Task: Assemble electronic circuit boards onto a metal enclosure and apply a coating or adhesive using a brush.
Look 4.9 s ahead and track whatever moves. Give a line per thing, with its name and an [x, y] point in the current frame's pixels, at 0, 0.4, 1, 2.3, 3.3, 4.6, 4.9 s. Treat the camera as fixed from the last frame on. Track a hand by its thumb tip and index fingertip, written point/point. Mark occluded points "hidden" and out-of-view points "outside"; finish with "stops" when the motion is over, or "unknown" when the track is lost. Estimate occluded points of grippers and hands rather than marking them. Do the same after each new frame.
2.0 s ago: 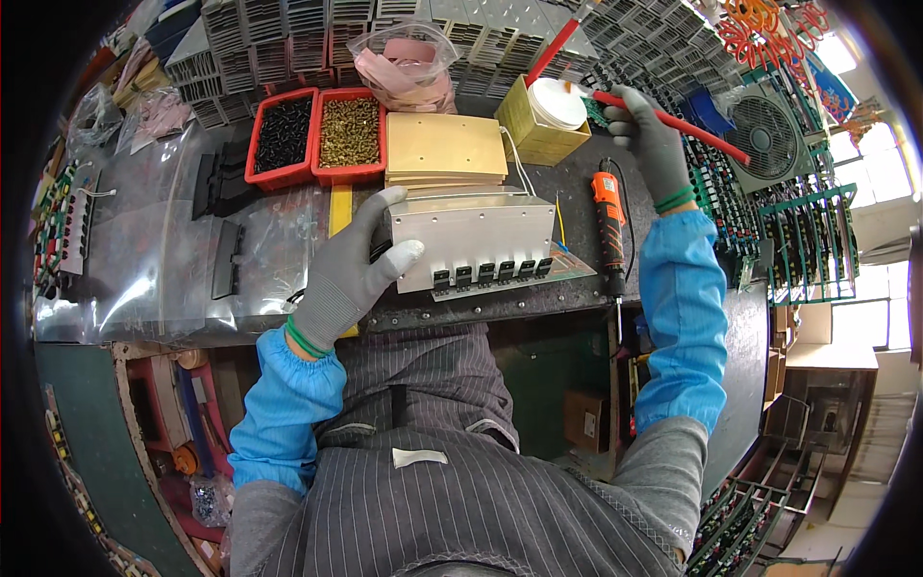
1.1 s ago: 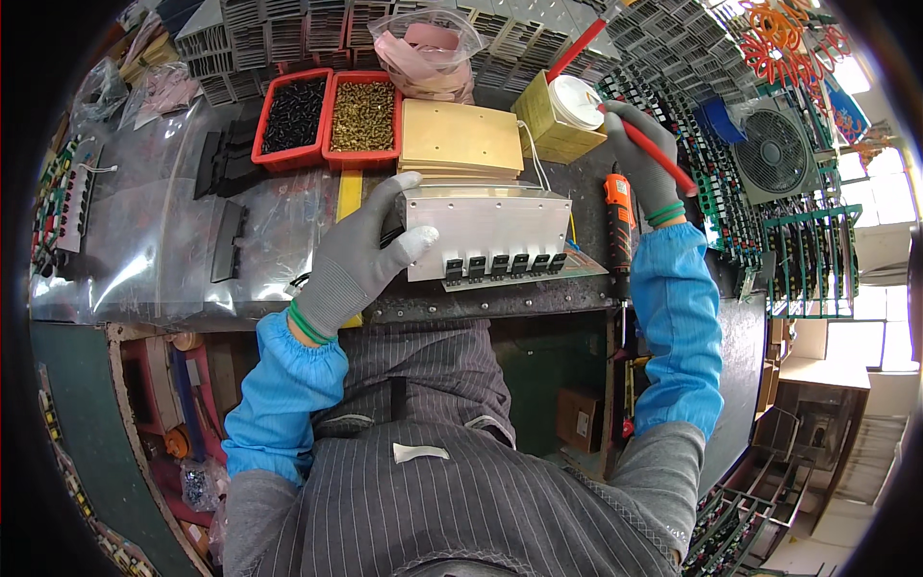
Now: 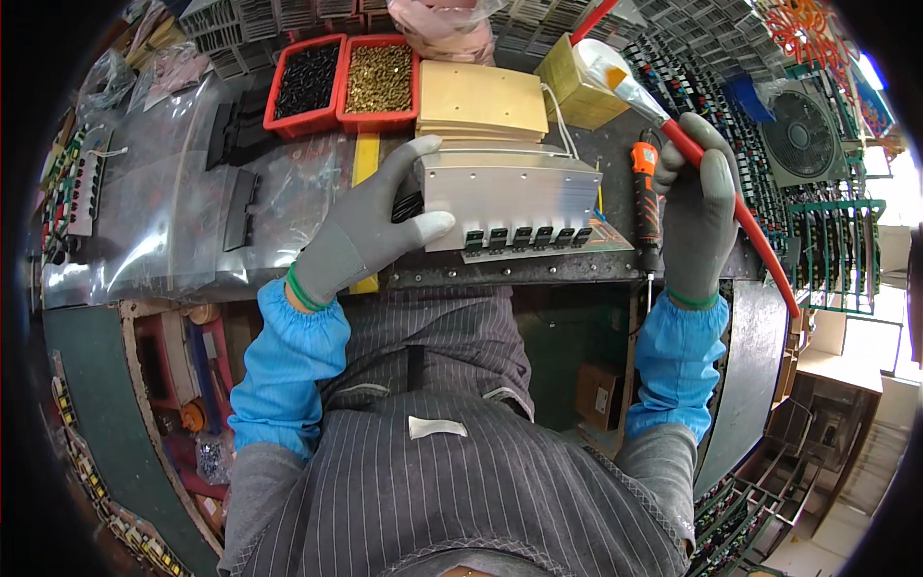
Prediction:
red-handled paintbrush: [702, 160] [624, 218] [595, 245] [674, 258] [698, 248] [637, 229] [640, 245]
left hand: [449, 221]/[433, 143] [455, 223]/[436, 142] [461, 223]/[436, 142] [454, 220]/[429, 139] [450, 216]/[427, 137] [434, 250]/[408, 145] [455, 230]/[404, 131]
right hand: [711, 152]/[688, 122] [585, 202]/[567, 181] [554, 227]/[543, 198] [637, 231]/[631, 212] [666, 231]/[656, 207] [616, 188]/[652, 150] [616, 208]/[651, 173]

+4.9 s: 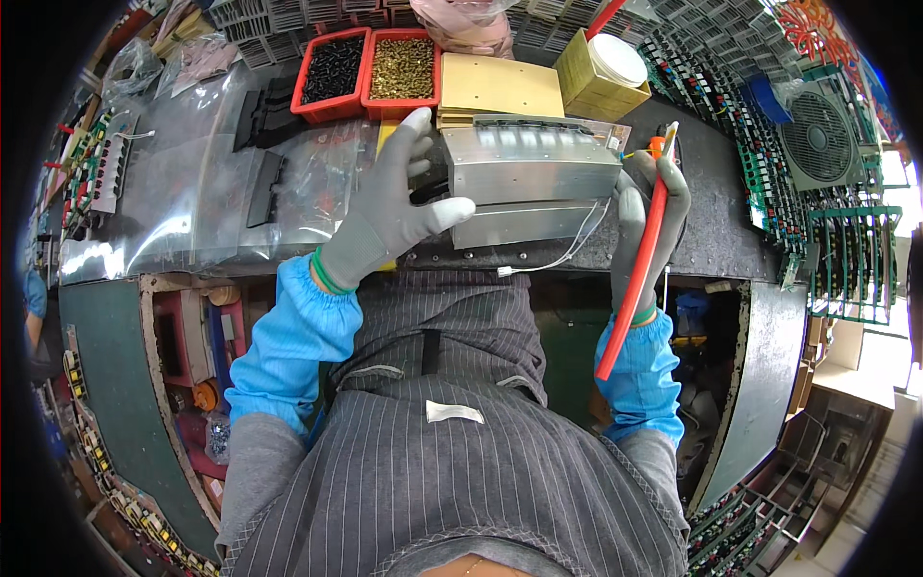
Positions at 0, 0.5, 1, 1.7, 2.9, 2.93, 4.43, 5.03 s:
red-handled paintbrush: [652, 231] [717, 80] [700, 52] [653, 121] [623, 116] [625, 116] [669, 134] [706, 133]
aluminum enclosure with circuit board: [529, 180] [532, 185] [531, 187] [533, 184] [533, 200] stops
left hand: [470, 211]/[422, 118] [480, 212]/[441, 129] [481, 216]/[442, 131] [482, 222]/[445, 136] [486, 254]/[456, 150] stops
right hand: [628, 194]/[662, 159] [676, 62]/[668, 56] [656, 51]/[654, 48] [642, 96]/[638, 81] [570, 107]/[564, 145] [569, 108]/[563, 144] [620, 145]/[622, 149] [659, 134]/[656, 145]

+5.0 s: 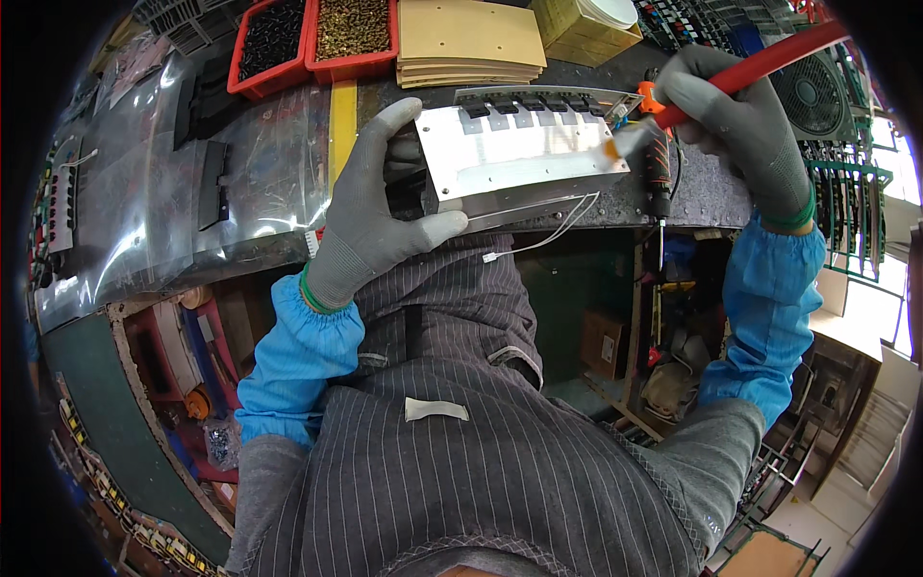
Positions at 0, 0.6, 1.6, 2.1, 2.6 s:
red-handled paintbrush: [718, 84] [626, 51] [735, 93] [798, 78] outside
right hand: [666, 81]/[657, 92] [539, 49]/[564, 85] [686, 88]/[675, 93] [761, 32]/outside outside

